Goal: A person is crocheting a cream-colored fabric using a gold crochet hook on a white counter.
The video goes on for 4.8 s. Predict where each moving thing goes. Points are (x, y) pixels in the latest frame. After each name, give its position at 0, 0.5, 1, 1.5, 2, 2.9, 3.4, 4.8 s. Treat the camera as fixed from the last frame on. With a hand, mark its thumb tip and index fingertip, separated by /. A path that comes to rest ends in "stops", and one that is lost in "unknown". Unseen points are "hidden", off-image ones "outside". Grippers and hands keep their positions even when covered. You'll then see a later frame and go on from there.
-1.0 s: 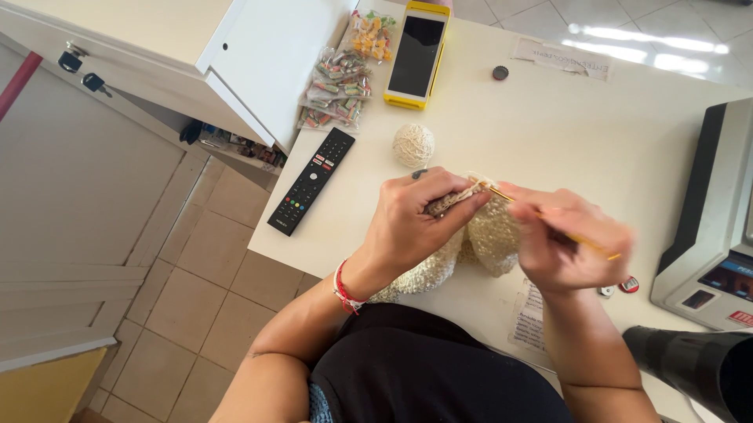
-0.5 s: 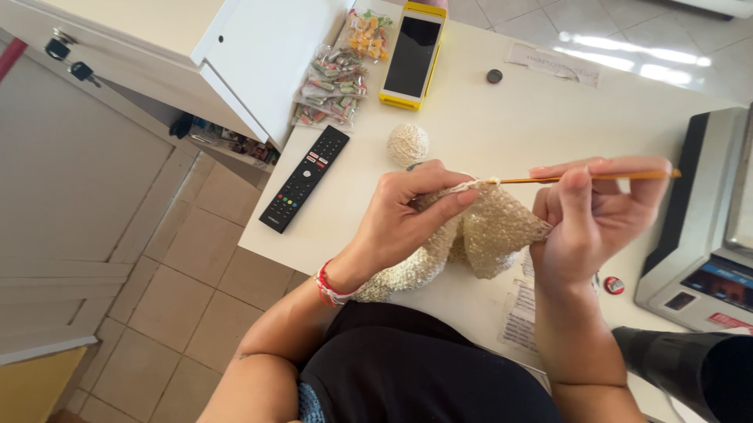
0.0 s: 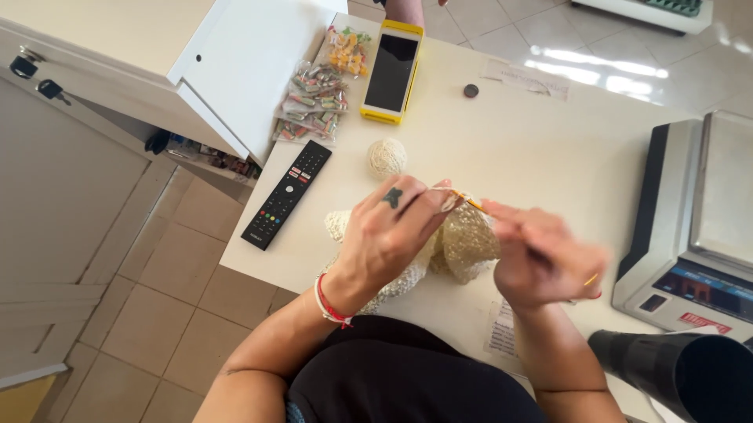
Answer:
gold crochet hook: (522, 237) (557, 201) (512, 172) (502, 172) (500, 208) (526, 173) (530, 213) (492, 220)
cream crocheted fabric: (435, 247) (445, 261) (431, 260) (427, 248) (419, 246) (432, 245) (431, 250) (432, 256)
left hand: (453, 198)/(451, 195) (481, 243)/(489, 231) (444, 226)/(458, 219) (439, 201)/(435, 193) (436, 198)/(425, 195) (441, 198)/(446, 203) (441, 197)/(445, 186) (450, 206)/(457, 193)
right hand: (496, 219)/(528, 232) (568, 197)/(575, 188) (528, 155)/(528, 153) (507, 156)/(521, 168) (473, 197)/(478, 198) (531, 158)/(534, 169) (519, 205)/(546, 212) (466, 219)/(481, 222)

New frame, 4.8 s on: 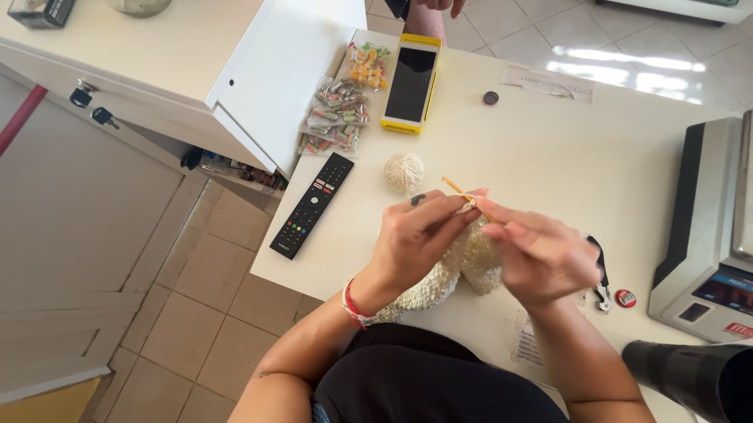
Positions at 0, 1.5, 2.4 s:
gold crochet hook: (512, 228) (541, 206) (497, 190)
left hand: (470, 215)/(477, 202) (487, 238)/(460, 256) (458, 220)/(461, 216)
right hand: (486, 227)/(501, 230) (557, 205)/(561, 199) (510, 176)/(520, 182)

